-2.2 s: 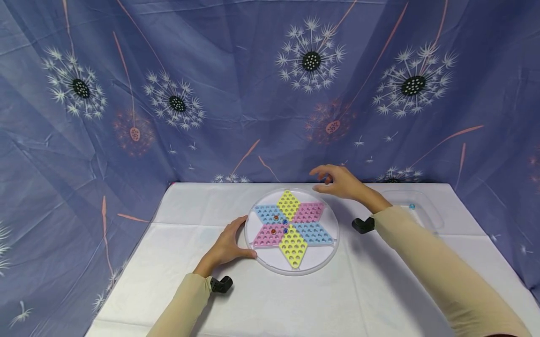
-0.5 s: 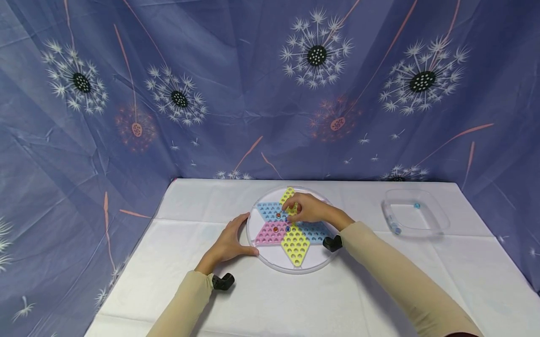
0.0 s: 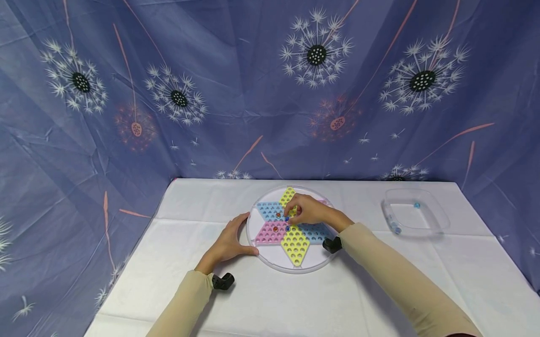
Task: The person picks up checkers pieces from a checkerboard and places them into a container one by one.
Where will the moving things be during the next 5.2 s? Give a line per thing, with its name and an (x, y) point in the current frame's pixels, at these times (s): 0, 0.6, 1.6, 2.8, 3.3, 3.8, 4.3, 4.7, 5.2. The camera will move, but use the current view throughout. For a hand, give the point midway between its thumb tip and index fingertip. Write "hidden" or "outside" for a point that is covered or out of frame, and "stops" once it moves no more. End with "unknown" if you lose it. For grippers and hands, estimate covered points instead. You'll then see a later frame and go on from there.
dark blue marble: (287, 219) (286, 219) (287, 211) (288, 190) (293, 189) (320, 185) (349, 184) (371, 187) (397, 191)
right hand: (291, 222) (292, 222) (294, 214) (293, 193) (299, 192) (325, 187) (354, 186) (376, 189) (402, 193)

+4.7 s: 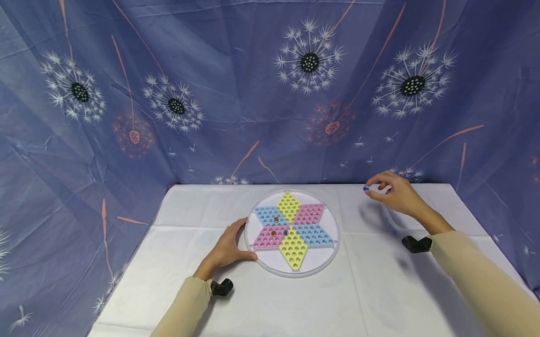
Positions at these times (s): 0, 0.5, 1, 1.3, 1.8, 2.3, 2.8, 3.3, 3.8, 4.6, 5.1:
dark blue marble: (366, 189) (392, 193) (397, 196) (396, 201) (396, 206) (395, 207) (390, 213) stops
right hand: (371, 191) (397, 195) (403, 198) (403, 202) (401, 207) (401, 208) (400, 204) (400, 203) (397, 194) (379, 182) (359, 179)

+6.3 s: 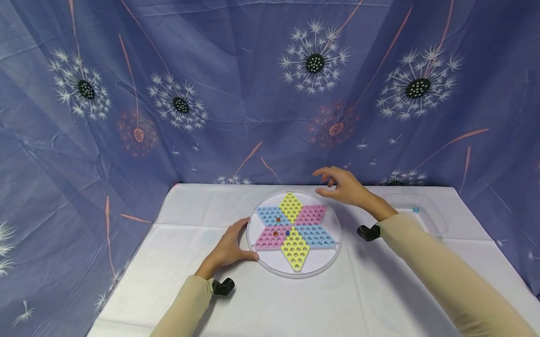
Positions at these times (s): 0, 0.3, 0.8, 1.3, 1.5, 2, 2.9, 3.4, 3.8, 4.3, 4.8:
dark blue marble: (288, 233) (288, 233) (288, 233) (288, 233) (288, 233) (288, 233) (287, 233) (287, 232) (288, 233) (287, 230) (287, 218)
right hand: (320, 184) (313, 187) (303, 195) (294, 203) (291, 208) (287, 222) (292, 235) (292, 235) (292, 235) (292, 233) (292, 220)

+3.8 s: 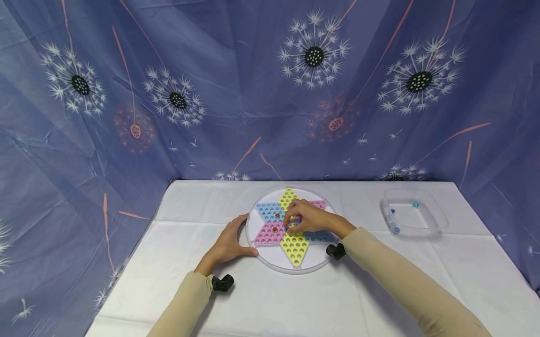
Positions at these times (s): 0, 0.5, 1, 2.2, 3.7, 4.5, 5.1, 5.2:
dark blue marble: (287, 229) (286, 226) (287, 214) (288, 208) (357, 193) (392, 196) (399, 202) (399, 203)
right hand: (292, 232) (291, 230) (291, 217) (293, 211) (362, 195) (397, 198) (406, 203) (405, 204)

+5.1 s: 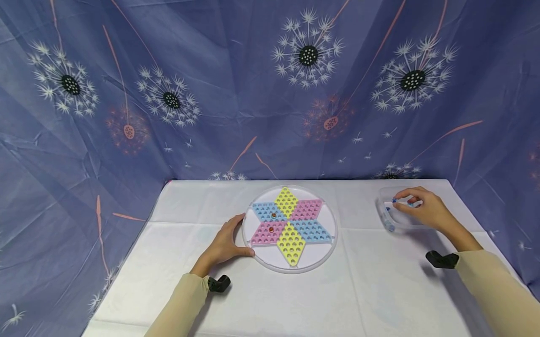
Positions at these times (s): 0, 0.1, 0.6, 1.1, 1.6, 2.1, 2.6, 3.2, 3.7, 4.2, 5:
dark blue marble: (394, 200) (394, 201) (393, 205) (392, 206) hidden hidden hidden hidden hidden hidden (400, 219)
right hand: (400, 201) (400, 202) (398, 206) (397, 209) (396, 204) (397, 204) (398, 200) (390, 193) (375, 188) (356, 185) (314, 188)

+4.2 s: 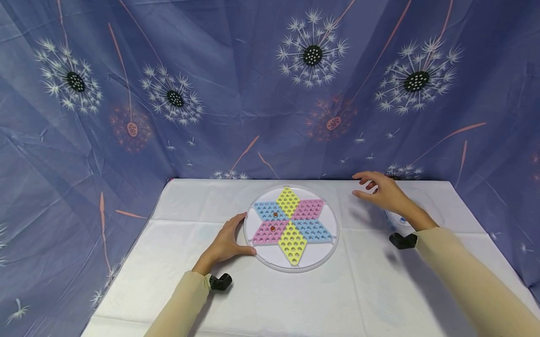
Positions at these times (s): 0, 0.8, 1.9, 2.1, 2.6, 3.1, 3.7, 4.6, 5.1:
amber marble: (275, 214) (275, 214) (275, 214) (275, 214) (275, 214) (275, 214) (275, 214) (273, 210) (273, 199)
right hand: (358, 186) (317, 188) (278, 208) (277, 213) (279, 217) (279, 218) (279, 217) (277, 212) (277, 201)

